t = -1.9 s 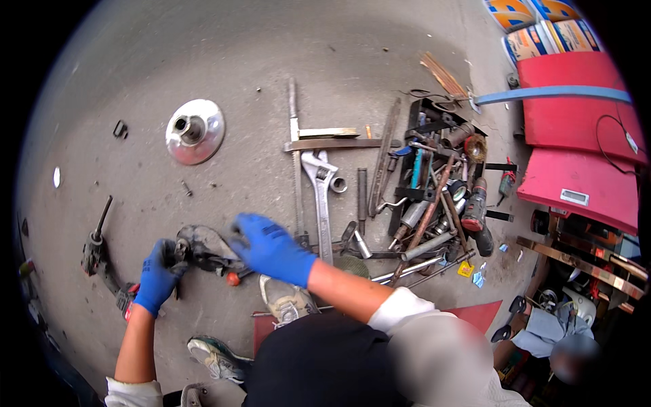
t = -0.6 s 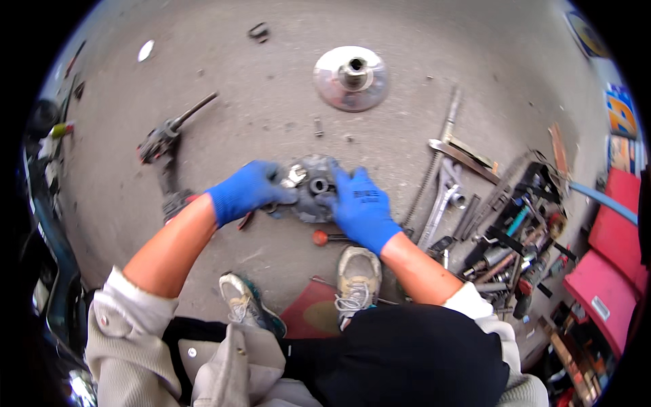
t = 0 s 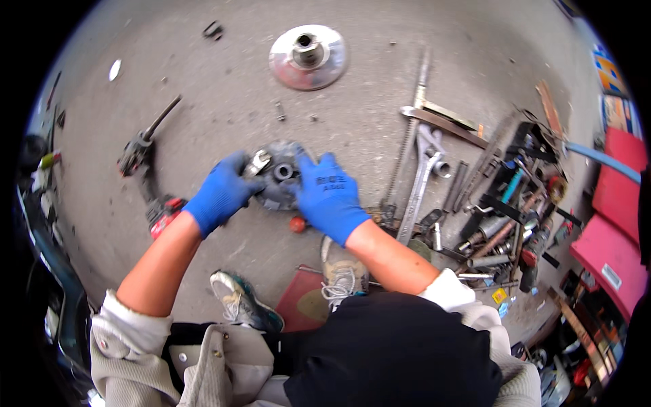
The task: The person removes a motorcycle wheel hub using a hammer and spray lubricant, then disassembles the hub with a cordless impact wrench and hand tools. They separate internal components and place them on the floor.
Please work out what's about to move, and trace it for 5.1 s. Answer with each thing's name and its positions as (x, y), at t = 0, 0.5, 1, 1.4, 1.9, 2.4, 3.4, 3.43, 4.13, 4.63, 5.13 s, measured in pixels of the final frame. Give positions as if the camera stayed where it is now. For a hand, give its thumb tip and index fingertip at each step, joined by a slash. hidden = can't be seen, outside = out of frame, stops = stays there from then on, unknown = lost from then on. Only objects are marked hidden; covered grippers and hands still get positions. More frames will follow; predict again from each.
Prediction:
dark round brake backing plate: (280, 175) (286, 177) (294, 175) (291, 176) (311, 190) (305, 194) (291, 202) stops
long thin steel pry rod: (315, 271) (315, 271) (296, 270) (279, 270) (303, 34) (363, 191) (281, 156) (287, 153) (230, 94) (216, 95) (224, 89)
small metal brake lever arm: (257, 164) (263, 167) (267, 159) (268, 160) (287, 179) hidden hidden hidden hidden hidden hidden
left hand: (261, 182)/(259, 173) (268, 189)/(262, 179) (263, 176)/(256, 161) (258, 183)/(266, 160) (290, 197)/(285, 173) (289, 211)/(282, 187) (282, 212)/(264, 198) (282, 212)/(264, 198) (285, 212)/(271, 188) (285, 214)/(272, 191) (284, 215)/(268, 194)
right hand: (294, 187)/(302, 154) (293, 189)/(306, 150) (309, 269)/(305, 263) (291, 249)/(283, 238) (366, 106)/(366, 119) (416, 208)/(420, 218) (320, 135)/(347, 117) (329, 130)/(354, 112) (268, 41)/(275, 56) (230, 61)/(241, 69) (246, 45)/(257, 62)

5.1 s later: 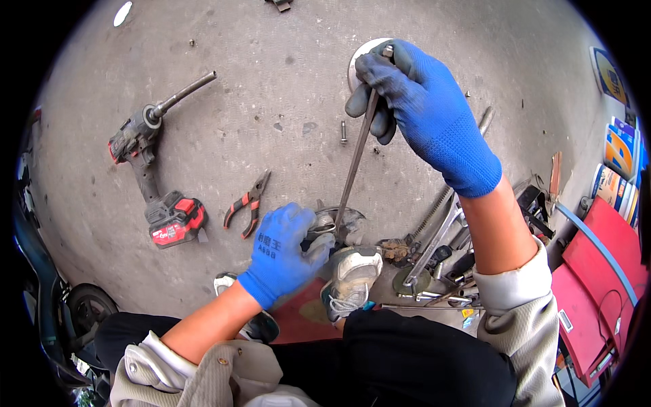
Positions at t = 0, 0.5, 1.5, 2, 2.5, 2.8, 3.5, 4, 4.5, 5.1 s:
dark round brake backing plate: (338, 228) (339, 229) (337, 228) (328, 233) (319, 232) (305, 173) (307, 182) (282, 231) (309, 217) (369, 234)
shiny metal pulley disc with hub: (374, 67) (374, 67) (374, 67) (374, 67) (374, 67) (374, 67) (349, 91) (317, 160) (311, 155) (311, 135)
long thin steel pry rod: (361, 142) (393, 169) (403, 199) (423, 172) (438, 150) stops
small metal brake lever arm: hidden hidden (335, 249) (311, 143) (258, 104) stops
small wire torsion spring: (323, 229) (323, 229) (323, 229) (323, 229) (314, 218) (407, 208) (417, 199) stops
short rusty brake cam pin: hidden hidden hidden (327, 221) (320, 175) (314, 140) (311, 157) (290, 208) (322, 195) (356, 216)
left hand: (327, 245)/(315, 222) (330, 242)/(317, 225) (319, 256)/(323, 239) (305, 162)/(310, 135) (315, 235)/(346, 201) (304, 160)/(323, 127) (275, 204)/(302, 122) (275, 196)/(284, 154) (308, 188)/(320, 165) (347, 216)/(346, 193)
right hand: (367, 61)/(362, 82) (434, 99)/(422, 111) (467, 148)/(451, 151) (427, 131)/(436, 118) (332, 231)/(326, 216) (413, 211)/(414, 198) (353, 126)/(360, 100) (319, 188)/(298, 169) (335, 197)/(329, 165) (365, 201)/(357, 192)

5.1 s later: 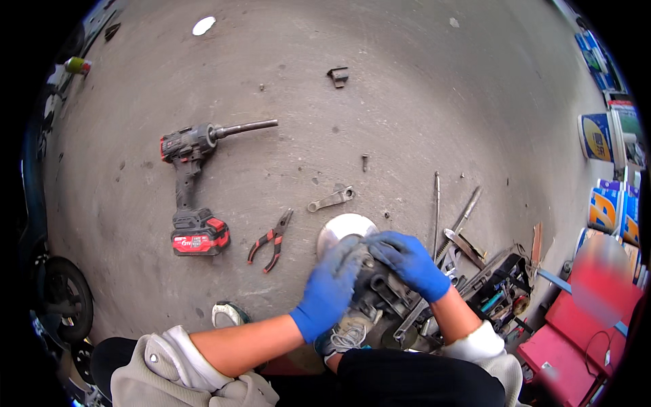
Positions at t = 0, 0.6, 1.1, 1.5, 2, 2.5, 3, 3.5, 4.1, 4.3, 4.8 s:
dark round brake backing plate: (374, 280) (338, 211) (370, 216) stops
left hand: (360, 261)/(359, 243) (323, 208)/(328, 190) (294, 187)/(299, 167) (284, 217)/(288, 201) (273, 265)/(268, 249) (154, 363)/(166, 341) unknown
right hand: (375, 250)/(368, 244) (332, 189)/(345, 176) (523, 317)/(526, 315) (489, 312)/(493, 313) (508, 159)/(507, 146) (337, 233)/(360, 219) outside outside unknown

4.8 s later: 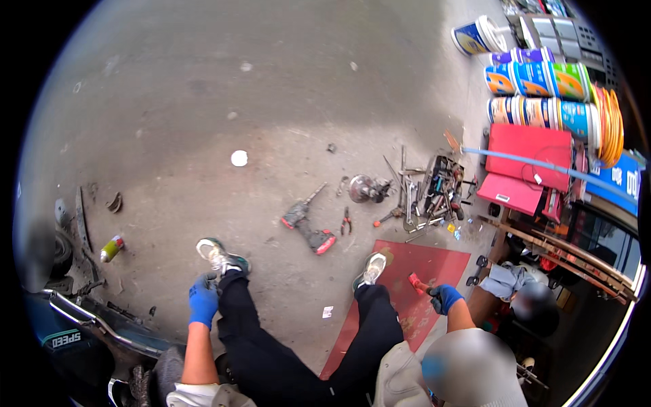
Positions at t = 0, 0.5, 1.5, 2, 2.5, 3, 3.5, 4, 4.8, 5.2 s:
red-headed hammer with orange and black handle: (425, 289) (423, 225) (396, 198) stops
long steel axle bolt: hidden hidden hidden (469, 196) (441, 191) (402, 184) (404, 185) (402, 186) (398, 188) (396, 186)
left hand: (214, 282)/(215, 280) (368, 281)/(363, 278) (381, 217)/(378, 209) (424, 216)/(424, 213) (427, 190)/(427, 179) (428, 187)/(423, 183) (424, 189)/(422, 184) (424, 189)/(422, 185) (420, 191)/(417, 186) (420, 188)/(414, 184)
right hand: (433, 286)/(436, 289) (426, 251)/(428, 248) (446, 194)/(446, 195) (480, 208)/(480, 212) (464, 199)/(462, 199) (443, 179)/(441, 176) (422, 190)/(423, 183) (421, 187)/(421, 180) (388, 181)/(391, 178) (394, 181)/(395, 177)

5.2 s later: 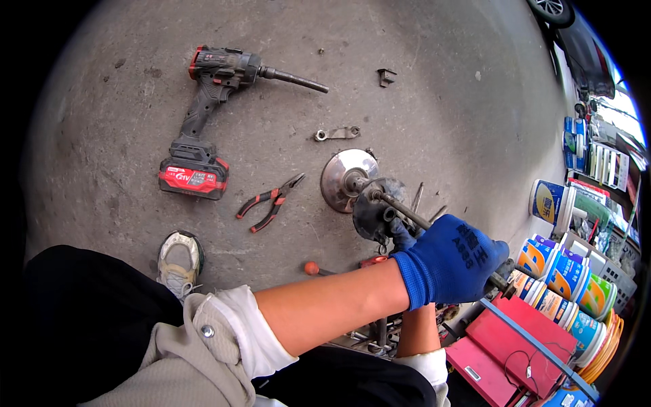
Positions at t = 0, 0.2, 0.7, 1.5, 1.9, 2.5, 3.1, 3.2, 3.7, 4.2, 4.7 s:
red-headed hammer with orange and black handle: (376, 263) (376, 263) (376, 263) (376, 263) (402, 295) (524, 368) (534, 389) (524, 366) (519, 353) (542, 386) (546, 394)
long steel axle bolt: (439, 234) (439, 233) (439, 233) (428, 242) (423, 236) (432, 240) (430, 236) (429, 232) (433, 224) (433, 236) (439, 248)
left hand: (484, 276)/(483, 258) (486, 275)/(485, 255) (489, 266)/(486, 248) (466, 279)/(472, 268) (466, 276)/(468, 264) (472, 275)/(473, 264) (478, 272)/(472, 262) (480, 269)/(473, 259) (487, 257)/(472, 248) (474, 275)/(470, 263) (477, 275)/(473, 268)
right hand: (404, 239)/(406, 239) (404, 240)/(407, 238) (402, 235)/(405, 232) (392, 268)/(398, 259) (393, 295)/(396, 289) (541, 385)/(547, 360) (569, 396)/(563, 382) (550, 371)/(549, 357) (526, 348)/(518, 343) (570, 369)/(556, 367) (573, 370)/(565, 369)

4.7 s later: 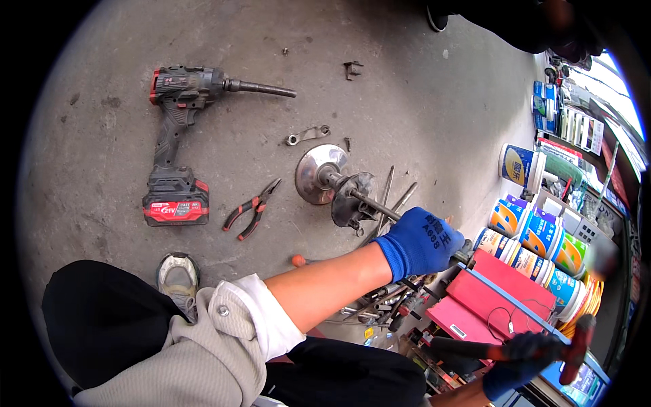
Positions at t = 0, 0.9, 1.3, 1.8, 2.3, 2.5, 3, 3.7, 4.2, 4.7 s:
dark round brake backing plate: (353, 200) (370, 238) (387, 217) (327, 197) (376, 226) (362, 215) stops
shiny metal pulley disc with hub: (323, 174) (323, 174) (323, 174) (323, 174) (323, 174) (323, 174) (311, 172) (328, 245) (281, 198) (281, 193)
red-headed hammer with orange and black handle: (519, 352) (474, 304) (387, 246) (374, 253) stops
long steel axle bolt: (409, 225) (403, 250) (374, 226) (423, 246) (321, 237) stops
short rusty brake cam pin: hidden hidden hidden hidden hidden hidden hidden (286, 158) (343, 142) (352, 155)
black and red cordless impact wrench: (175, 134) (175, 134) (175, 134) (175, 134) (175, 134) (175, 134) (175, 134) (175, 134) (175, 134) (155, 127)
left hand: (446, 252)/(442, 246) (453, 266)/(441, 264) (436, 240)/(429, 237) (517, 226)/(493, 255) (357, 204)/(354, 180) (279, 151)/(282, 126) (238, 151)/(236, 133) (289, 174)/(287, 157) (338, 149)/(338, 133) (160, 146)/(135, 154)
right hand: (542, 331)/(534, 330) (486, 290)/(484, 294) (379, 244)/(386, 247) (360, 215)/(359, 203) (399, 241)/(400, 226) (382, 233)/(386, 220) (325, 186)/(338, 171) (362, 249)/(363, 236) (301, 238)/(312, 218) (328, 244)/(333, 234)

